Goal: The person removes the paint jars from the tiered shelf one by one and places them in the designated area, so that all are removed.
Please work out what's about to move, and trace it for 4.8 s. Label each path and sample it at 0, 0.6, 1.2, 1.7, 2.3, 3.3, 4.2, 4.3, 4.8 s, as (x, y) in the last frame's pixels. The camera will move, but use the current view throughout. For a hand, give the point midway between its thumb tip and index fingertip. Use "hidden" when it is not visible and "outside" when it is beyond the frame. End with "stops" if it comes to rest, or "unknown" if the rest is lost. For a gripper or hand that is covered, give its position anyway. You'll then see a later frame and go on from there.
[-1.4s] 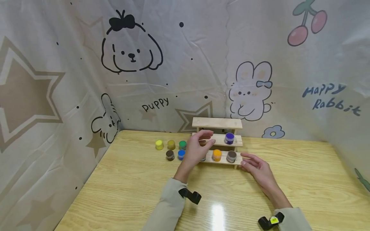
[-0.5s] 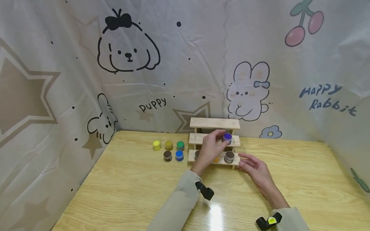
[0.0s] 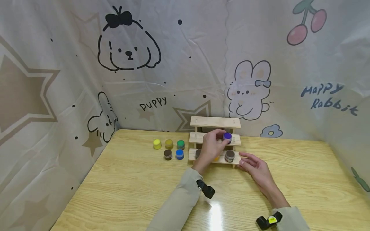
purple paint jar: (228, 137) (217, 136) (195, 139) (172, 140) (159, 144) (155, 154) stops
left hand: (226, 135) (217, 135) (195, 137) (173, 139) (160, 142) (155, 152) (154, 148) (154, 146) (162, 141)

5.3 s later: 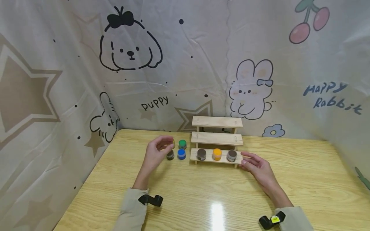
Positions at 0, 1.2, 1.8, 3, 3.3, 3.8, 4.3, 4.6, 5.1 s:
dark brown paint jar: (201, 154) (201, 154) (201, 154) (183, 166) (180, 168) stops
left hand: (174, 141) (200, 150) (201, 151) (184, 163) (181, 165) (179, 165) (180, 161) (185, 156) (201, 152)

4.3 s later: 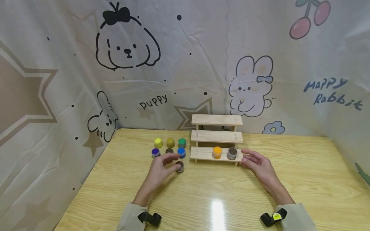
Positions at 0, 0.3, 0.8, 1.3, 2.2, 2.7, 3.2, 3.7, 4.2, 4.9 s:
orange paint jar: (217, 152) (217, 152) (217, 152) (217, 152) (217, 152) (216, 152) (213, 153) (203, 154) (187, 156) (169, 159)
left hand: (180, 160) (185, 155) (201, 150) (211, 149) (217, 150) (217, 150) (214, 152) (205, 153) (189, 154) (171, 157)

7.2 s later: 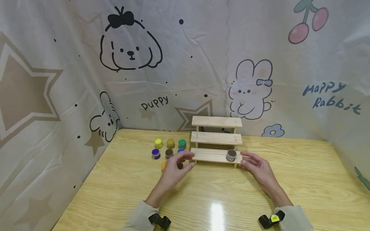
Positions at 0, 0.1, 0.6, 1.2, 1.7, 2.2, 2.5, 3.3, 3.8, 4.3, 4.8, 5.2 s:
dark brown paint jar: (231, 155) (231, 155) (231, 155) (231, 155) (231, 155) (229, 155) (227, 155) (214, 155) (194, 156) (167, 153) (154, 157) (152, 164)
left hand: (194, 157) (199, 158) (218, 155) (228, 153) (231, 152) (228, 152) (227, 154) (215, 153) (195, 154) (168, 152) (155, 156) (153, 161)

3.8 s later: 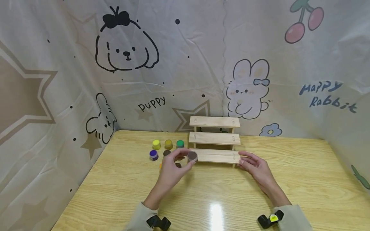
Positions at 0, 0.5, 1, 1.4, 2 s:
dark brown paint jar: (192, 157) (165, 154) (151, 159) (150, 165) (150, 167)
left hand: (193, 155) (166, 153) (153, 157) (151, 162) (151, 164)

